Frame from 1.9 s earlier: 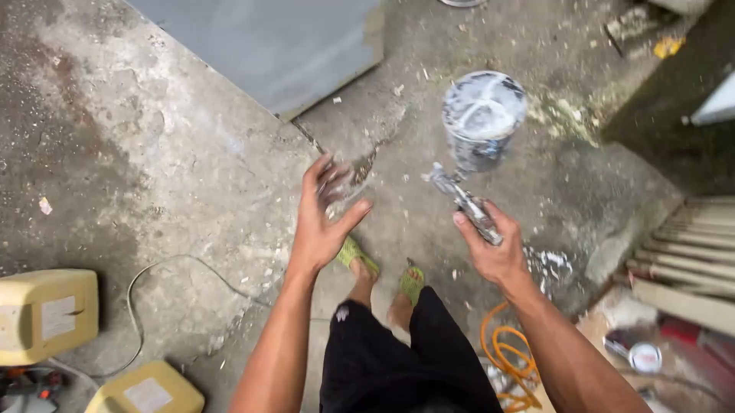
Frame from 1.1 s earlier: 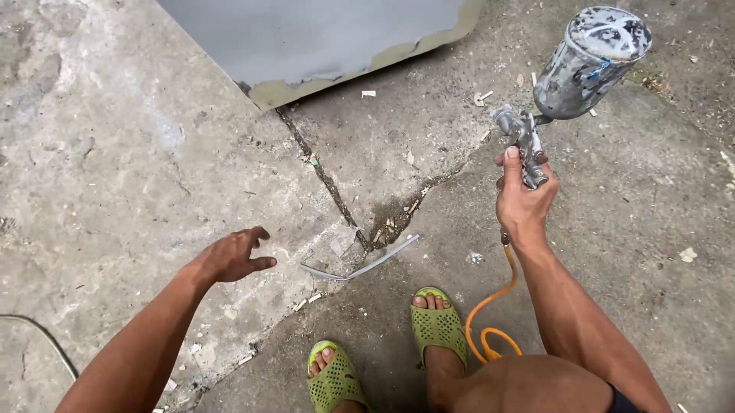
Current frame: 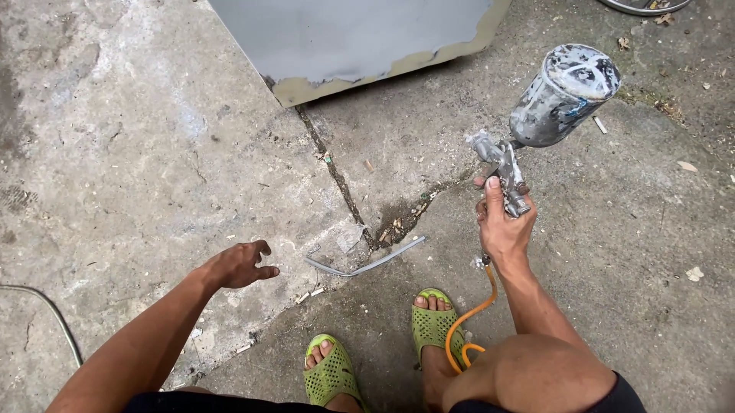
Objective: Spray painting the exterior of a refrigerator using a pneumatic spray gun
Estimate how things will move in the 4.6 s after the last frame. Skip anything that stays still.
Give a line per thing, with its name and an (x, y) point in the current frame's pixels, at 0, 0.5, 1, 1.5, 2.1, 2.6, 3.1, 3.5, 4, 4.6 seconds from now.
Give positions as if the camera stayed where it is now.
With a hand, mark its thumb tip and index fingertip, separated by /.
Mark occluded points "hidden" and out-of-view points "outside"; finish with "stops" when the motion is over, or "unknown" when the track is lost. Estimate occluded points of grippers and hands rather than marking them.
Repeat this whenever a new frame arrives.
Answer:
paint-spattered spray gun with cup: (536, 126) (524, 111) (596, 119) (536, 114) (381, 127) (510, 119) (515, 121) (501, 118) (529, 146) (566, 111)
orange coiled air hose: (462, 319) (454, 313) (473, 311) (470, 308) (426, 306) (458, 310) (456, 311) (449, 316) (492, 305) (485, 273)
left hand: (279, 274)/(267, 258) (285, 275)/(273, 260) (286, 277)/(274, 262) (284, 277)/(272, 262) (263, 299)/(249, 286) (279, 282)/(266, 268) (274, 286)/(260, 272) (275, 285)/(265, 268) (315, 152)/(326, 129) (200, 208)/(187, 193)
right hand: (495, 199)/(488, 205) (482, 170)/(480, 173) (547, 161)/(546, 171) (501, 154)/(500, 165) (385, 182)/(393, 196) (478, 159)/(480, 166) (482, 165)/(481, 173) (472, 178)/(478, 189) (505, 198)/(495, 196) (529, 158)/(521, 156)

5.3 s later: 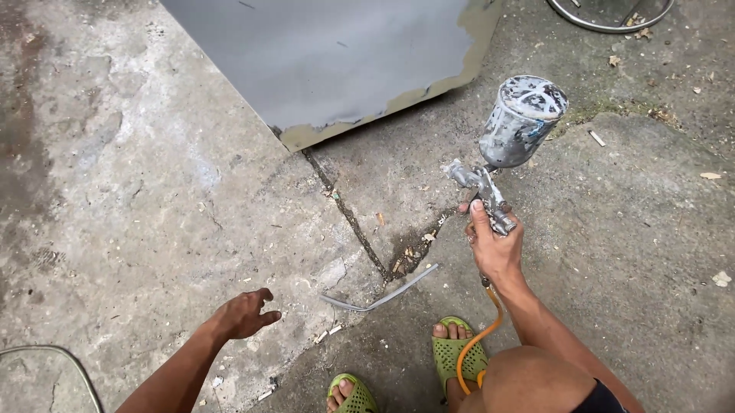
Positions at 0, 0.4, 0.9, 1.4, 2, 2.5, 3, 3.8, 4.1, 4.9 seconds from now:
paint-spattered spray gun with cup: (504, 149) (478, 140) (448, 141) (419, 149) (416, 143) (541, 121) (404, 141) (495, 117) (532, 114) (377, 145)
orange coiled air hose: (474, 340) (465, 337) (455, 334) (444, 341) (445, 336) (477, 322) (440, 336) (468, 321) (478, 320) (432, 323)
left hand: (280, 313)/(271, 300) (291, 327)/(282, 313) (284, 342)/(275, 328) (289, 342)/(278, 330) (286, 352)/(276, 341) (288, 345)/(277, 334) (281, 355)/(270, 344) (283, 355)/(272, 344) (283, 355)/(271, 345) (274, 373)/(262, 362)
right hand: (479, 206)/(477, 210) (460, 200)/(478, 203) (437, 203)/(459, 202) (412, 213)/(409, 227) (420, 195)/(421, 203) (504, 161)/(516, 173) (396, 181)/(404, 192) (468, 154)/(471, 162) (495, 153)/(505, 164) (382, 189)/(387, 201)

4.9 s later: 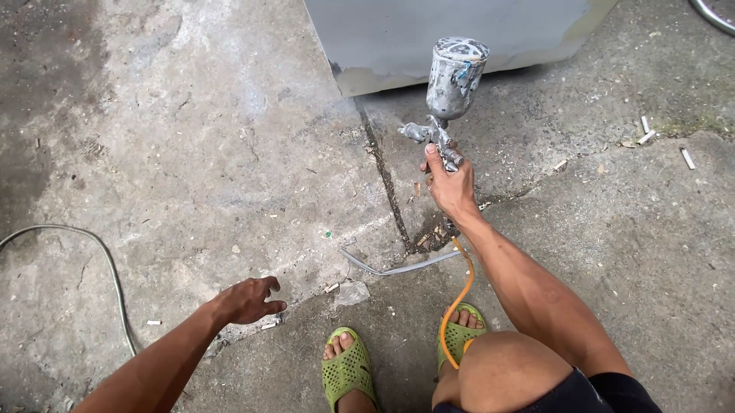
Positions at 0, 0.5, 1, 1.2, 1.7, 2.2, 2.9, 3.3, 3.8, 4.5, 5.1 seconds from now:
paint-spattered spray gun with cup: (447, 106) (649, 113) (551, 110) (482, 109) (472, 105) (691, 127) (447, 101) (420, 94) (538, 113) (418, 109) (589, 109)
orange coiled air hose: (454, 304) (507, 312) (488, 313) (465, 314) (450, 314) (503, 315) (443, 308) (435, 300) (463, 323) (443, 301) (487, 310)
left hand: (285, 307)/(276, 294) (301, 291)/(293, 278) (297, 292)/(288, 279) (293, 299)/(284, 286) (291, 301)/(282, 288) (300, 291)/(292, 277) (290, 302)/(280, 288) (280, 309)/(271, 297) (296, 295)/(287, 282) (280, 310)/(271, 298) (295, 294)/(286, 281)
right hand: (438, 155)/(439, 169) (575, 146)/(570, 159) (520, 154)/(519, 170) (462, 157)/(464, 169) (446, 152)/(445, 161) (620, 156)/(610, 166) (416, 151)/(420, 159) (406, 140)/(412, 152) (494, 157)/(492, 167) (406, 159)/(410, 169) (537, 147)/(535, 164)

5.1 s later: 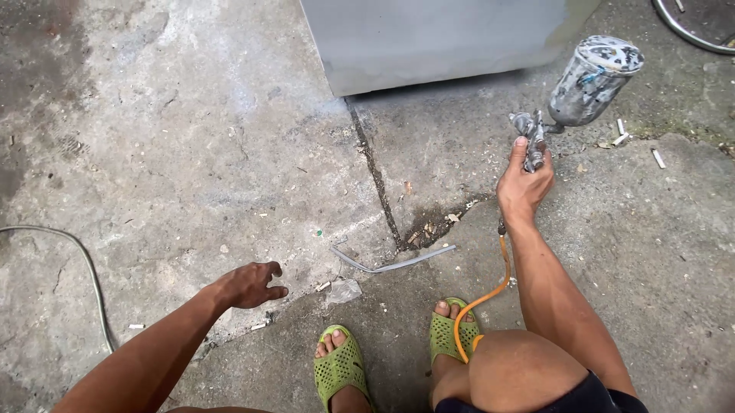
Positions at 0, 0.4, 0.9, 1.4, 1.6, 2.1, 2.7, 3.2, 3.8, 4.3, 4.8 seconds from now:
paint-spattered spray gun with cup: (570, 107) (694, 122) (588, 104) (440, 106) (491, 103) (654, 114) outside outside outside outside outside
orange coiled air hose: (479, 301) (521, 299) (495, 300) (447, 302) (458, 299) (513, 300) (586, 297) (573, 294) (576, 302) (591, 297) (572, 286)
left hand: (288, 291)/(278, 279) (290, 288)/(280, 275) (286, 291)/(276, 278) (286, 296)/(275, 283) (283, 299)/(273, 285) (289, 292)/(280, 280) (291, 280)/(285, 263) (293, 275)/(286, 260) (288, 279)/(281, 264) stops
right hand: (524, 143)/(521, 160) (624, 147)/(612, 163) (548, 153)/(542, 164) (433, 162)/(430, 174) (467, 151)/(464, 161) (597, 147)/(597, 160) (682, 85)/(645, 111) outside/(704, 93) (722, 61)/(686, 96) (675, 84)/(645, 109) outside

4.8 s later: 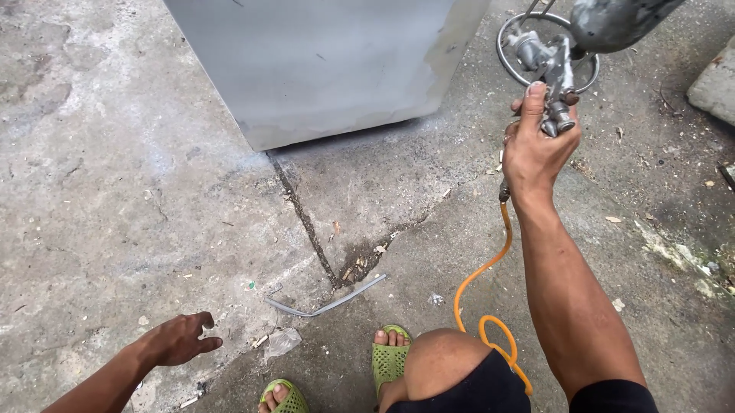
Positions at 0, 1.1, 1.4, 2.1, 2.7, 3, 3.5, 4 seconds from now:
paint-spattered spray gun with cup: (586, 40) (593, 66) (584, 78) (515, 114) (615, 30) (525, 104) (632, 39) (504, 147)
orange coiled air hose: (464, 287) (464, 282) (471, 287) (475, 320) (479, 296) (480, 320) (482, 308) (504, 313)
right hand: (538, 87)/(537, 91) (529, 118)/(522, 119) (537, 123)/(534, 128) (492, 140)/(520, 160) (559, 81)/(556, 94) (498, 134)/(525, 156) (591, 79)/(590, 94) (483, 176)/(483, 202)

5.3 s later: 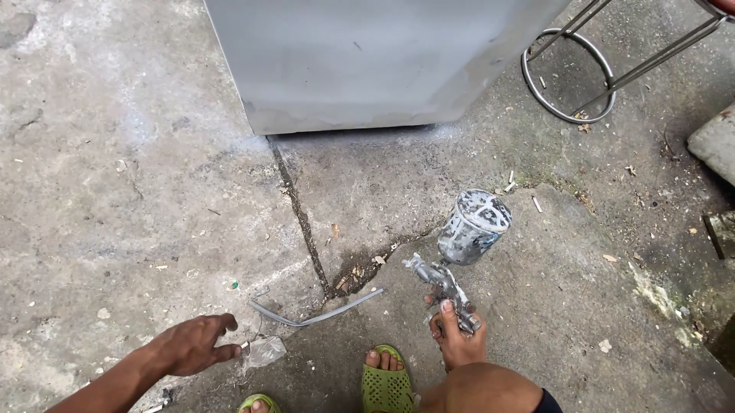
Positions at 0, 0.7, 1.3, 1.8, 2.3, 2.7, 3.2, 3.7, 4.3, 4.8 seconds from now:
paint-spattered spray gun with cup: (458, 251) (447, 271) (419, 264) (371, 294) (370, 307) (370, 305) stops
left hand: (243, 347)/(237, 329) (269, 341)/(271, 323) (369, 287)/(347, 217) (387, 311)/(335, 219) (386, 330)/(341, 239) stops
right hand: (445, 304)/(460, 310) (438, 317)/(434, 317) (416, 319)/(433, 322) (376, 356)/(388, 329) (380, 391)/(384, 344) (373, 373)/(381, 336) (373, 372)/(380, 338) (373, 369)/(382, 335) (374, 363)/(375, 335) (370, 363)/(368, 339)

